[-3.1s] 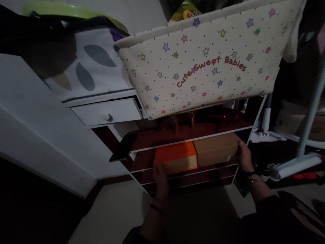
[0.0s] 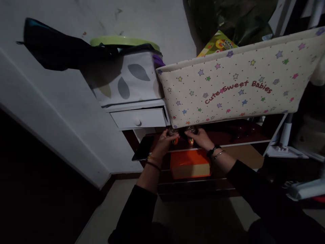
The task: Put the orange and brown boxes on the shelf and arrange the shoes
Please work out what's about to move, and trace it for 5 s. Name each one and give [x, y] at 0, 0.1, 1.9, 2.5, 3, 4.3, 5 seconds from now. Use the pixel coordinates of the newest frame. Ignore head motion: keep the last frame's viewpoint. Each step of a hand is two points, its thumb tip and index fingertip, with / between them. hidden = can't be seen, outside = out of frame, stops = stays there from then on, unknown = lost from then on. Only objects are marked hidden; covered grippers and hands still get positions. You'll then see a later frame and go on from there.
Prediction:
dark red high heel: [239, 131] [239, 131] [239, 127] [217, 130] [209, 130] hidden [212, 133]
dark red high heel: [252, 129] [252, 129] hidden [243, 125] [227, 128] [224, 129] [227, 134]
left hand: [179, 135]/[175, 128] [179, 135]/[174, 128] [245, 136]/[230, 124] [225, 136]/[212, 125] [218, 132]/[207, 127] unknown

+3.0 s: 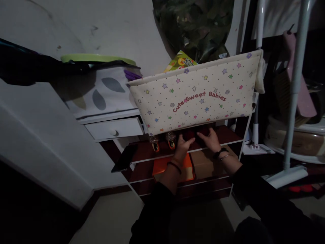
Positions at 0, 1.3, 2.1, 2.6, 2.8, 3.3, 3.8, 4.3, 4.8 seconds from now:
dark red high heel: [204, 132] [202, 133] [200, 138] stops
right hand: [198, 132]/[201, 125] [198, 140]/[203, 127] [210, 229]/[216, 170] outside/[228, 204] outside/[227, 208] [213, 213]/[207, 187] [200, 221]/[197, 218] [202, 230]/[200, 224] [204, 225]/[199, 221]

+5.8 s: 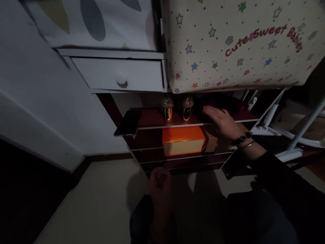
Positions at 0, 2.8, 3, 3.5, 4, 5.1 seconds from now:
orange shoe box: [183, 140] [183, 140] [183, 140] [183, 140] [175, 140] [174, 146]
brown UGG shoe box: [218, 139] hidden [238, 167] [264, 154] [245, 167] [231, 140]
dark red high heel: [206, 104] hidden hidden hidden [230, 107] [230, 107]

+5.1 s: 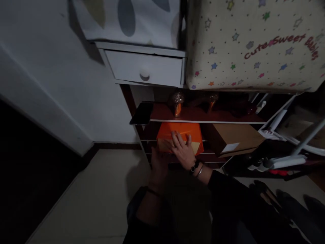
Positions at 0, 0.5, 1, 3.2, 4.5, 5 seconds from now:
orange shoe box: [180, 138] [180, 166] [192, 175] [184, 135] stops
right hand: [175, 147]/[163, 138] [191, 199]/[188, 186] [211, 191]/[224, 168] [205, 180]/[210, 182] [255, 155]/[240, 171] [260, 154]/[245, 171]

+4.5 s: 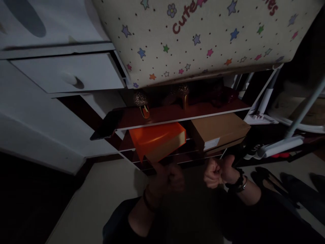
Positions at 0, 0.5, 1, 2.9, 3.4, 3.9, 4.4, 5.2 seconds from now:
brown UGG shoe box: [219, 133] [219, 133] [218, 132] [243, 168] [233, 163] [225, 145] [217, 138] [212, 131]
left hand: [154, 161]/[167, 178] [163, 159]/[174, 176] [182, 143]/[191, 151] [215, 167]/[197, 147] [209, 164]/[196, 145] [202, 161]/[196, 144] [198, 152]/[191, 138] unknown
right hand: [232, 155]/[220, 175] [237, 153]/[226, 173] [229, 144]/[243, 122] [301, 212]/[295, 193] [276, 193]/[265, 181] [259, 170]/[255, 166] [258, 154]/[245, 152] [257, 136]/[234, 132]

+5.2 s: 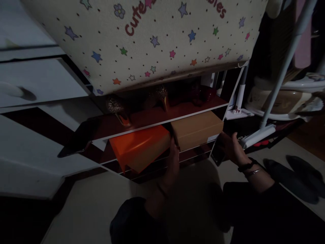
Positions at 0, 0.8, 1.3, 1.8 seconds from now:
right hand: [236, 130]/[217, 129] [232, 129]/[215, 127] [228, 130]/[215, 125] [232, 134]/[224, 127]

